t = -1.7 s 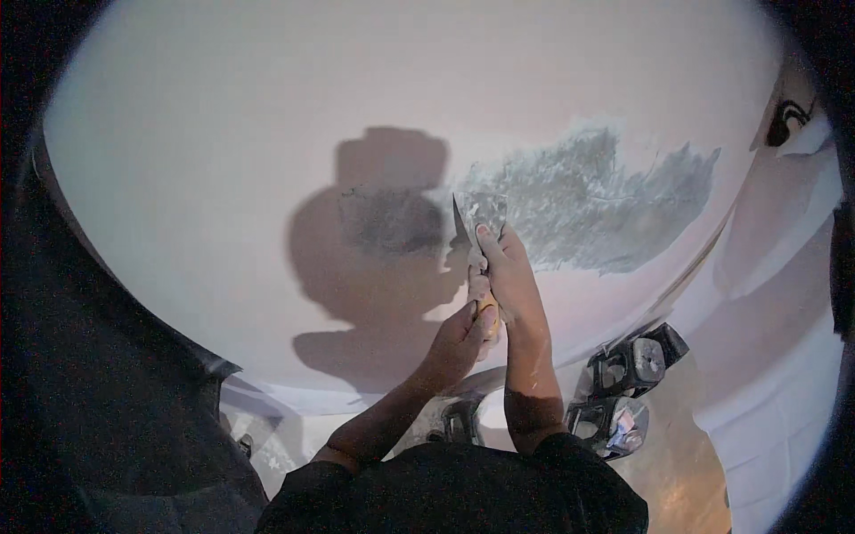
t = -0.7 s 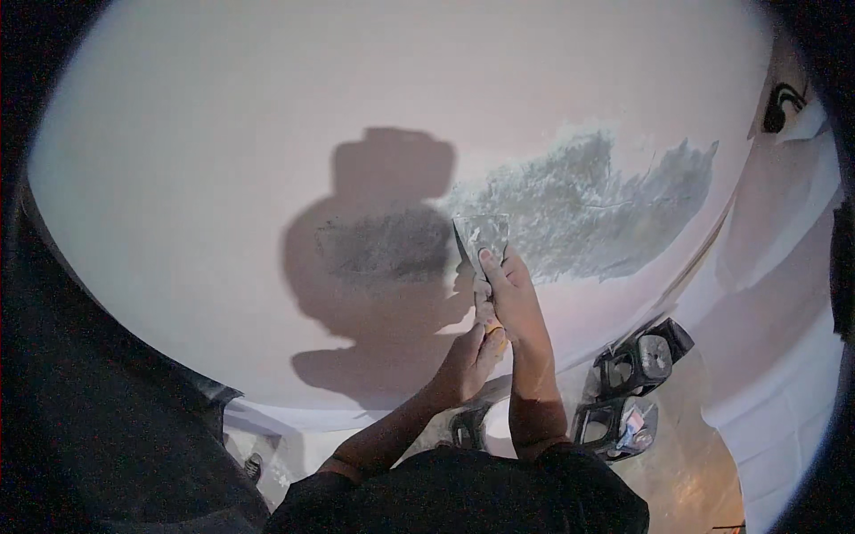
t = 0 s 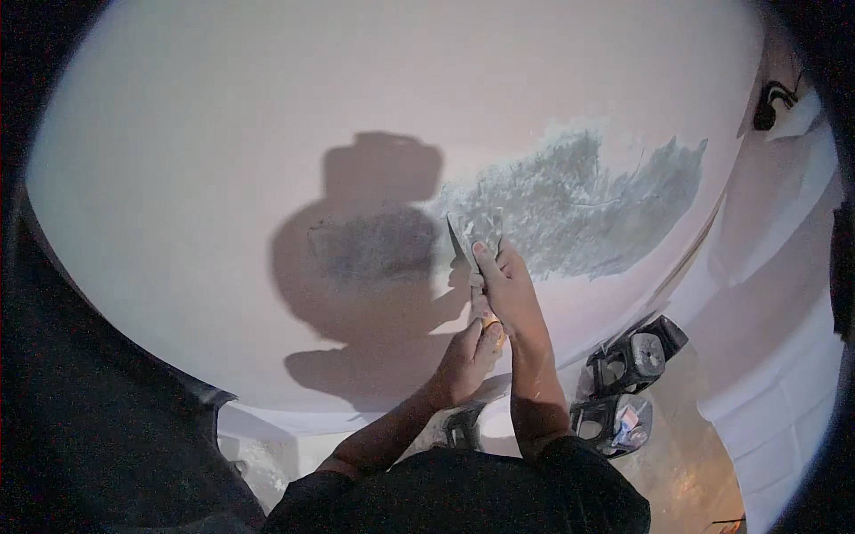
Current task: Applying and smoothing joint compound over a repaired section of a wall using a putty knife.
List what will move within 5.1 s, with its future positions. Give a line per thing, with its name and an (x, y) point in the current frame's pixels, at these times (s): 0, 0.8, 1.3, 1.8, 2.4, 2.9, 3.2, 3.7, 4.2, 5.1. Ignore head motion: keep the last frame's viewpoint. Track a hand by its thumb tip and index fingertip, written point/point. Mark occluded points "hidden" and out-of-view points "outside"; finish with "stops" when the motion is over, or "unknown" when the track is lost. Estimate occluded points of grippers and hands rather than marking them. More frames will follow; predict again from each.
putty knife with orange handle: (478, 258) (476, 247) (479, 237) (494, 271) (495, 395) (469, 416) (450, 380) (463, 293) (481, 249) (490, 244)
left hand: (493, 325)/(491, 334) (497, 315)/(494, 330) (501, 302)/(504, 322) (507, 340)/(502, 355) (505, 452)/(498, 463) (486, 470)/(480, 489) (474, 439)/(474, 450) (474, 359)/(476, 376) (494, 309)/(493, 333) (509, 303)/(509, 327)
right hand: (479, 244)/(475, 253) (477, 233)/(478, 246) (479, 225)/(483, 237) (496, 262)/(495, 269) (494, 405)/(486, 380) (464, 434)/(460, 386) (448, 390)/(438, 365) (461, 288)/(448, 284) (481, 239)/(486, 253) (490, 233)/(496, 238)

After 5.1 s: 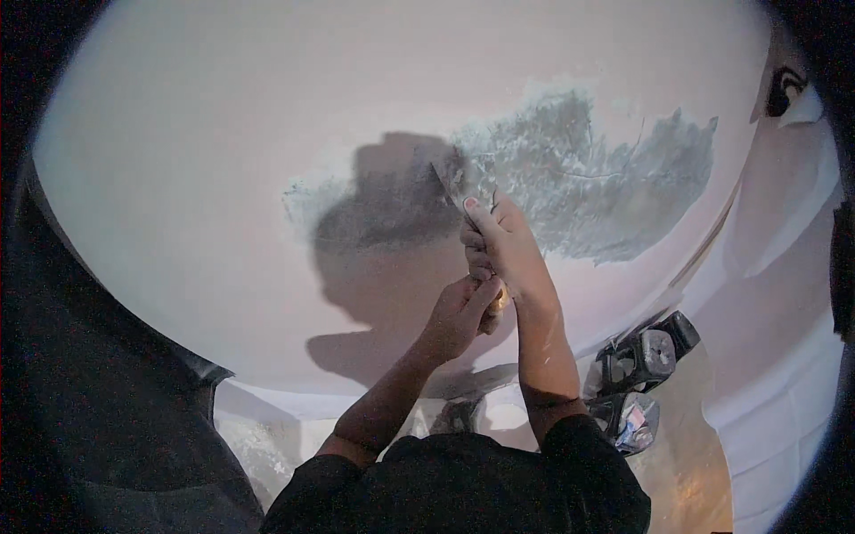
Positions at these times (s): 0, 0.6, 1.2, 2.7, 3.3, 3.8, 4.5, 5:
putty knife with orange handle: (472, 211) (477, 207) (486, 202) (529, 468) (679, 380) (681, 157) stops
left hand: (493, 276)/(494, 303) (495, 277)/(494, 303) (498, 273)/(502, 299) (530, 513)/(522, 518) (661, 431)/(659, 429) (682, 188)/(675, 214) (695, 185)/(677, 207) (691, 188)/(687, 211)
right hand: (468, 197)/(477, 205) (470, 196)/(479, 201) (476, 190)/(481, 194) (539, 489)/(527, 473) (688, 383)/(680, 376) (681, 152)/(672, 155) (666, 133)/(667, 143) (664, 139)/(666, 147)

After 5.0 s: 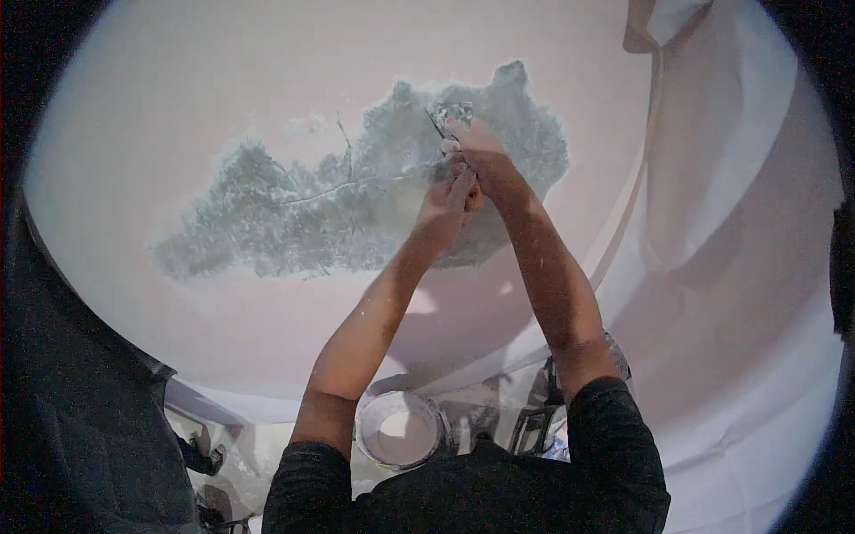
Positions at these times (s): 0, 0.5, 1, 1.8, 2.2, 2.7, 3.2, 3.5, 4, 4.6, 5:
putty knife with orange handle: (457, 136) (452, 140) (441, 138) (444, 134) (443, 147) (422, 204) (409, 193) (423, 200) (446, 229) (296, 378) (297, 362)
left hand: (466, 171)/(472, 201) (460, 172)/(467, 201) (447, 166)/(457, 201) (447, 162)/(459, 200) (453, 186)/(458, 222) (434, 240)/(435, 249) (420, 226)/(415, 230) (436, 235)/(428, 237) (449, 277)/(439, 273) (278, 410)/(296, 414) (281, 390)/(311, 399)
right hand: (444, 123)/(452, 131) (436, 127)/(440, 134) (427, 126)/(426, 132) (430, 141)/(432, 126) (431, 130)/(429, 143) (495, 296)/(485, 296) (535, 338)/(534, 337) (533, 316)/(534, 300) (480, 250)/(472, 217) (312, 412)/(308, 409) (294, 386)/(292, 363)

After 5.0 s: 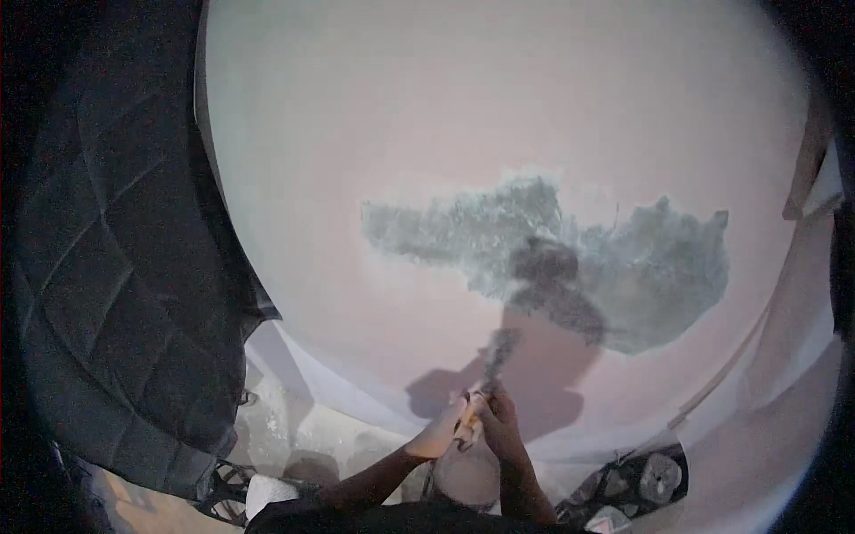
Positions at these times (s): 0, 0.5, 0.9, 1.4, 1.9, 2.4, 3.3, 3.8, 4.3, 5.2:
putty knife with orange handle: (489, 378) (425, 269) (410, 252) (403, 252) (406, 253) (402, 251) (401, 251) (401, 247) (397, 244) (397, 241)
left hand: (460, 396)/(480, 414) (405, 305)/(418, 298) (395, 300)/(401, 274) (391, 297)/(398, 262) (390, 290)/(400, 253) (390, 283)/(396, 240) (389, 276)/(394, 237) (389, 277)/(396, 241) (386, 273)/(393, 241) (382, 265)/(394, 236)
right hand: (477, 397)/(478, 376) (421, 289)/(439, 262) (393, 284)/(407, 251) (385, 291)/(405, 260) (391, 284)/(408, 256) (395, 287)/(406, 253) (391, 282)/(404, 251) (391, 279)/(404, 248) (390, 275)/(401, 245) (388, 268)/(399, 239)

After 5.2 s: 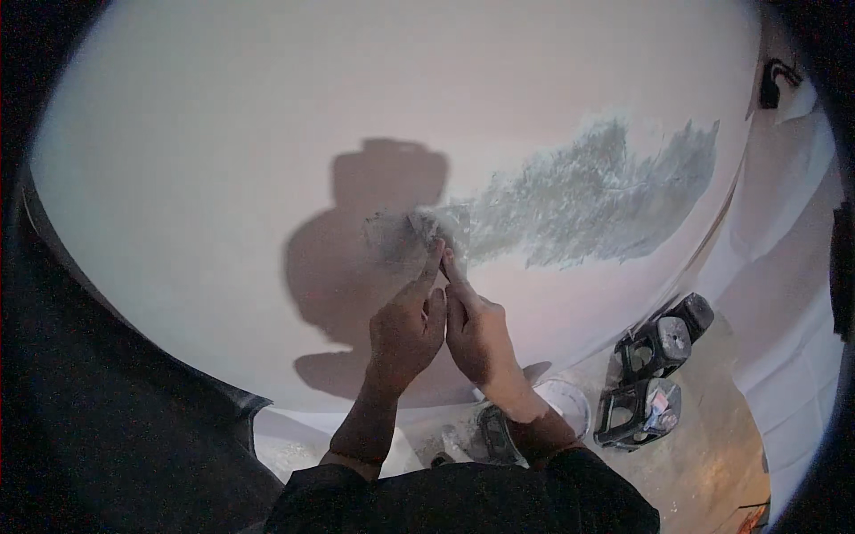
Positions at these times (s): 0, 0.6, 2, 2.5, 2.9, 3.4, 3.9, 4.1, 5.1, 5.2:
putty knife with orange handle: (444, 254) (440, 256) (684, 380) (723, 331) (711, 192) (696, 169) (699, 167) (700, 164) stops
left hand: (435, 297)/(435, 248) (425, 295)/(426, 249) (640, 367)/(638, 364) (631, 366)/(628, 363) (681, 291)/(679, 288) (695, 263)/(693, 262) (678, 203)/(676, 186) (672, 187)/(684, 155) unknown
right hand: (449, 299)/(449, 250) (453, 300)/(447, 257) (684, 398)/(684, 390) (723, 343)/(736, 323) (715, 211)/(712, 198) (698, 190)/(696, 170) (703, 182)/(699, 164) (704, 185)/(700, 172) (710, 189)/(705, 161) (712, 189)/(706, 161)

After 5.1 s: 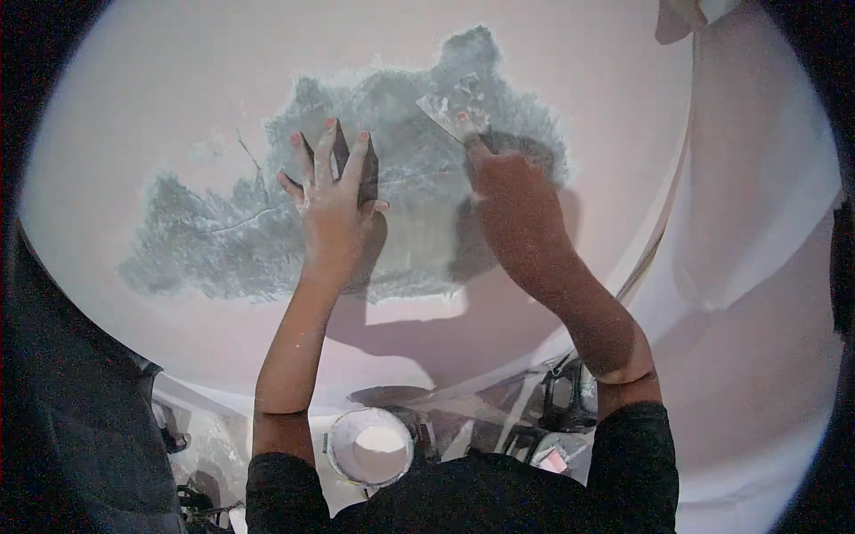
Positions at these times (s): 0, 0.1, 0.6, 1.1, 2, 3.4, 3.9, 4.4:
putty knife with orange handle: (468, 133) (468, 132) (467, 132) (464, 126) (459, 137) (373, 171) (376, 161) (345, 160)
right hand: (491, 182)/(475, 125) (493, 183)/(478, 124) (483, 187)/(478, 160) (472, 175)/(473, 170) (466, 195)/(457, 143) (385, 213)/(374, 160) (383, 202)/(375, 147) (345, 190)/(348, 138)

